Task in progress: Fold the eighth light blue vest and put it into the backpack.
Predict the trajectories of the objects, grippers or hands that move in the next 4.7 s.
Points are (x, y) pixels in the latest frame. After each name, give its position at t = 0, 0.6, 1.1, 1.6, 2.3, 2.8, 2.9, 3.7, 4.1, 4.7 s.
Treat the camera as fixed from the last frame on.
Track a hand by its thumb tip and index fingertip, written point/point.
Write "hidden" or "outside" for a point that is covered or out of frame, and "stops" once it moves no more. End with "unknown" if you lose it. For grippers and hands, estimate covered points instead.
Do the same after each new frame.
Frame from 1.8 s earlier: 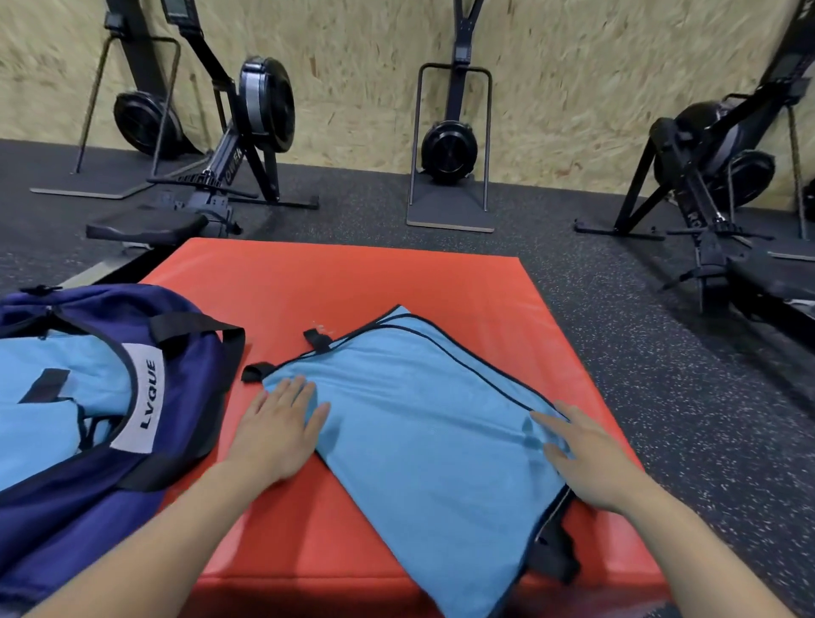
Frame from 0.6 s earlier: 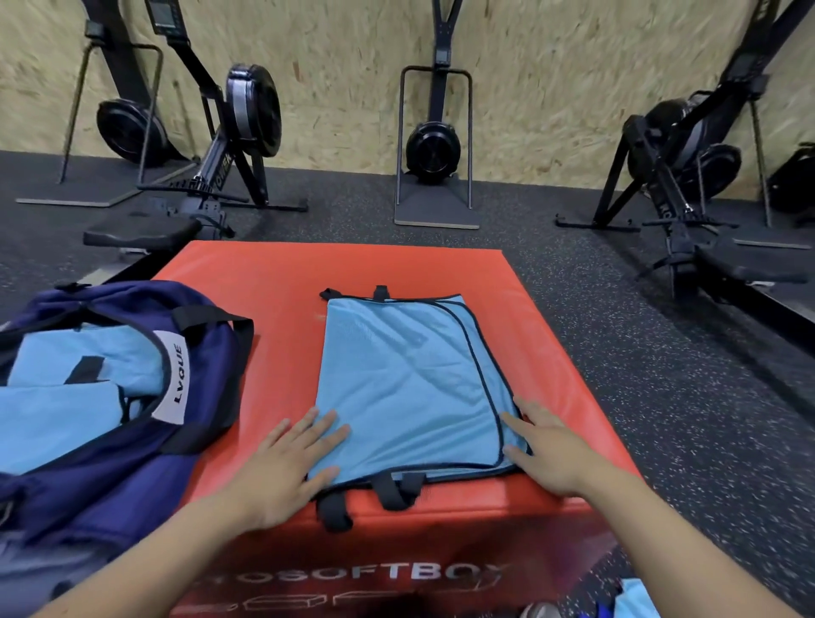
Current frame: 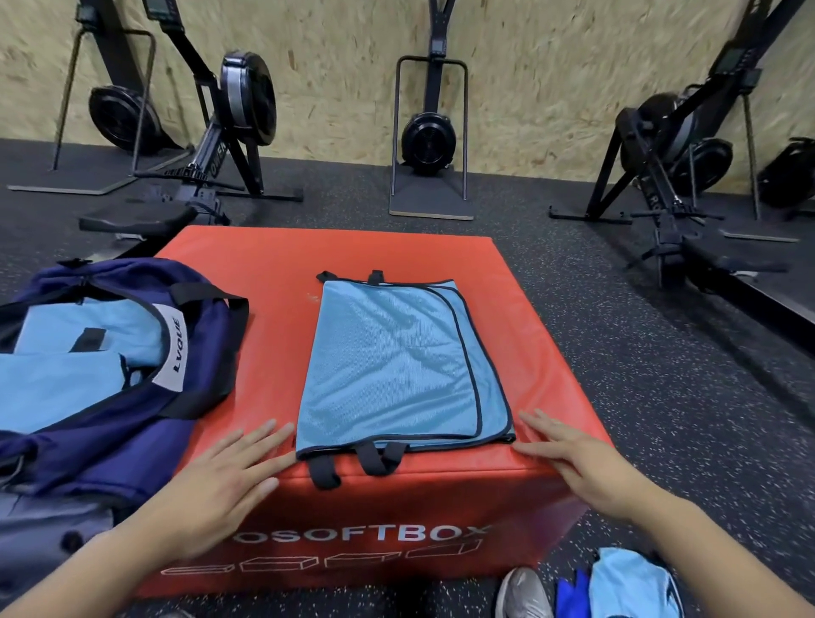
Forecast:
light blue vest with black trim: (397, 364) (397, 358) (399, 387) (399, 392) (391, 371) (391, 371) (391, 371) (391, 371) (391, 371) (378, 373)
left hand: (274, 479)/(301, 451) (303, 441)/(322, 436) (209, 375)/(251, 391) (313, 390)/(324, 363) (350, 387)/(359, 371) (350, 378)/(348, 343) (351, 377)/(349, 343) (377, 410)/(372, 381) (309, 387)/(300, 354) (319, 378)/(314, 347)
right hand: (553, 456)/(508, 444) (510, 433)/(481, 426) (525, 395)/(512, 392) (469, 374)/(459, 360) (387, 395)/(365, 367) (451, 365)/(459, 341) (451, 361)/(460, 335) (388, 404)/(383, 371) (448, 376)/(450, 354) (404, 356)/(383, 343)

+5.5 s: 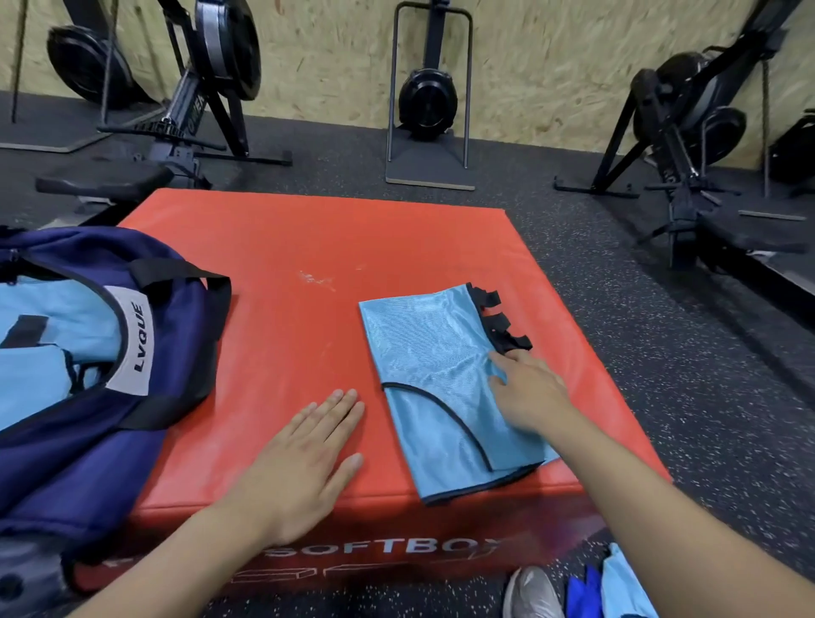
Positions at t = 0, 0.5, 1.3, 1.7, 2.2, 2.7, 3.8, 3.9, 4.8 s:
light blue vest with black trim: (448, 386) (457, 402) (456, 407) (462, 388) (435, 377) (422, 375) (422, 375) (422, 375) (440, 357)
left hand: (360, 452)/(364, 400) (362, 528)/(392, 478) (386, 501)/(404, 470) (364, 350)/(394, 371) (382, 381)/(376, 343) (343, 392)/(337, 370) (330, 399)/(327, 375) (342, 399)/(340, 374) (381, 367)/(382, 346)
right hand: (494, 374)/(490, 348) (589, 485)/(550, 453) (577, 471)/(527, 459) (537, 378)/(523, 363) (488, 361)/(468, 334) (439, 353)/(446, 320) (376, 347)/(390, 312) (408, 352)/(422, 318) (446, 364)/(434, 332)

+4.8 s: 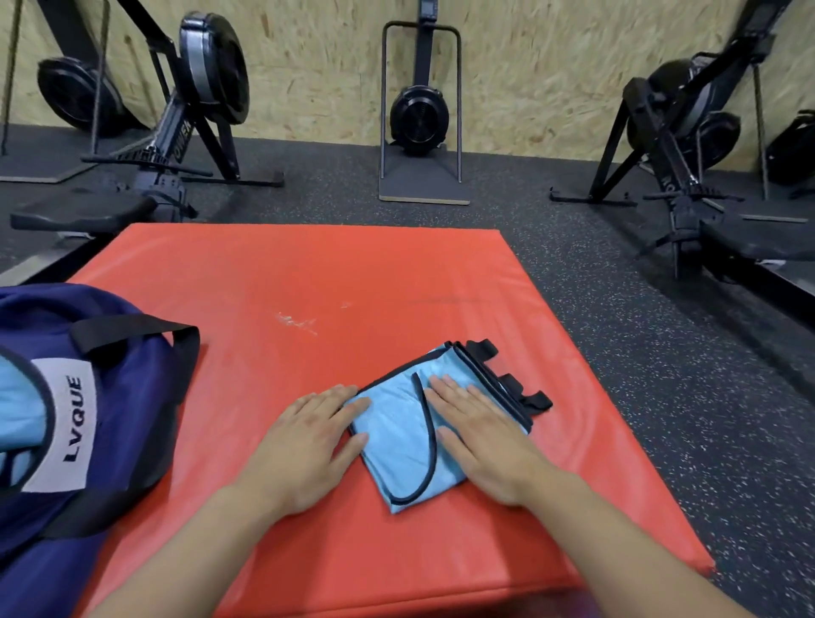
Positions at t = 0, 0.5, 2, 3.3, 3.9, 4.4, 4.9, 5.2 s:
light blue vest with black trim: (430, 424) (388, 492) (367, 491) (40, 529) outside outside outside outside
left hand: (364, 435)/(367, 402) outside/(297, 551) (301, 491)/(328, 476) outside outside outside outside outside
right hand: (439, 426)/(425, 384) outside/(448, 614) (425, 469)/(408, 452) (171, 565)/(156, 489) outside (5, 394)/outside outside outside

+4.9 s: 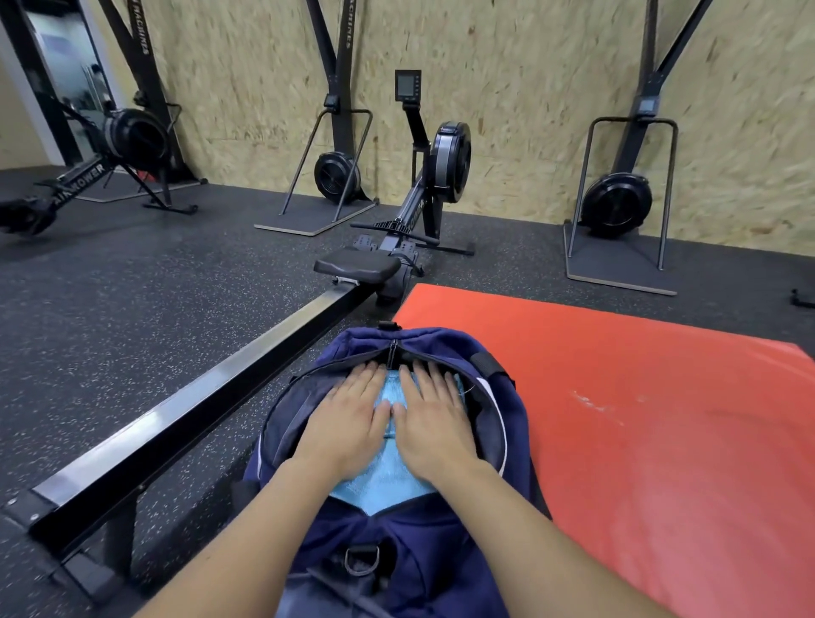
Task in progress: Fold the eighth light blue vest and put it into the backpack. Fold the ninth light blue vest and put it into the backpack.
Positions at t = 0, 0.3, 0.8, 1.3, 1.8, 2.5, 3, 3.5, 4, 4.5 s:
left hand: (382, 401)/(380, 369) (381, 411)/(376, 371) (383, 407)/(382, 362) (520, 406)/(516, 332) outside unknown
right hand: (403, 399)/(406, 359) (397, 416)/(407, 383) (401, 408)/(411, 365) (553, 415)/(570, 329) outside unknown

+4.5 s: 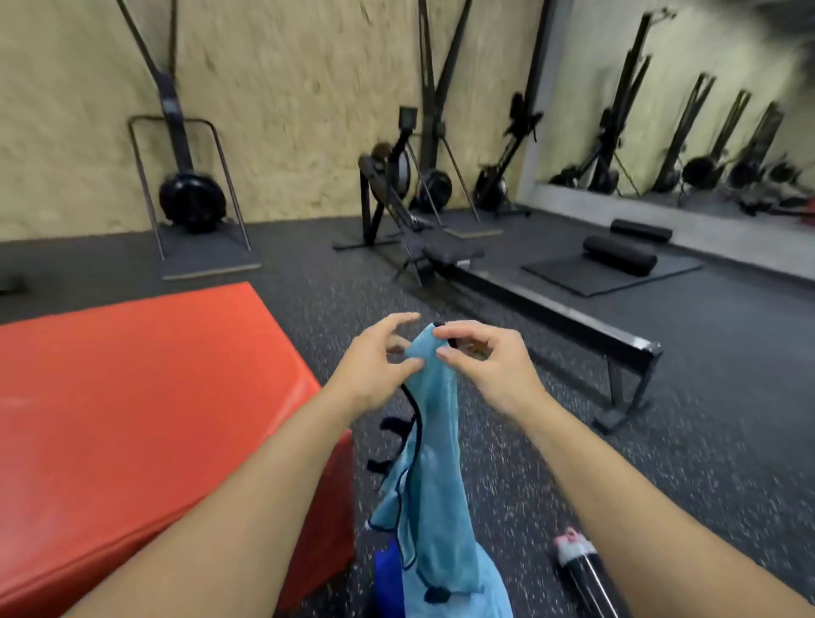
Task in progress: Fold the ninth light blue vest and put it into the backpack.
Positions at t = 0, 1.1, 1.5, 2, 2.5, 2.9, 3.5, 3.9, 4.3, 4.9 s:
light blue vest with black trim: (430, 471) (113, 197) (36, 221) outside outside outside outside outside (79, 453) (123, 453)
left hand: (418, 363)/(418, 319) (8, 38)/outside outside outside unknown
right hand: (444, 355)/(436, 338) outside outside outside outside outside (139, 2)/outside (177, 183)/(132, 177) (197, 294)/(166, 298) (191, 345)/(199, 344)

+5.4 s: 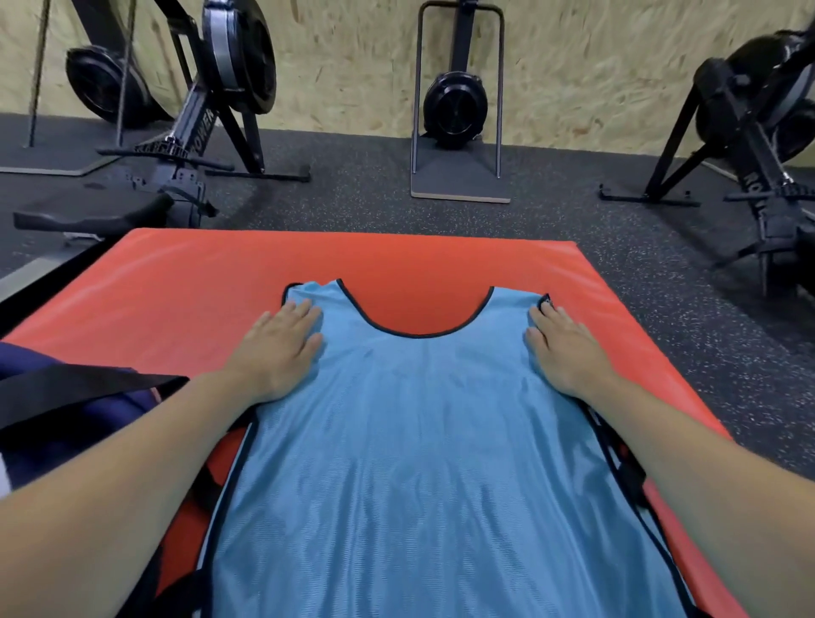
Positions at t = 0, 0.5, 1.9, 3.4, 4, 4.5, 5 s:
light blue vest with black trim: (427, 465) (435, 519) stops
left hand: (318, 334)/(317, 307) (334, 400)/(335, 352) (338, 392)/(337, 350) (347, 406)/(321, 367) (365, 450)/(338, 392) (348, 582)/(338, 486) (346, 596)/(336, 489)
right hand: (532, 329)/(532, 308) (349, 400)/(358, 360) (507, 438)/(517, 388) (559, 440)/(566, 391) (559, 440)/(565, 393) (555, 442)/(557, 398) (554, 592)/(541, 490)

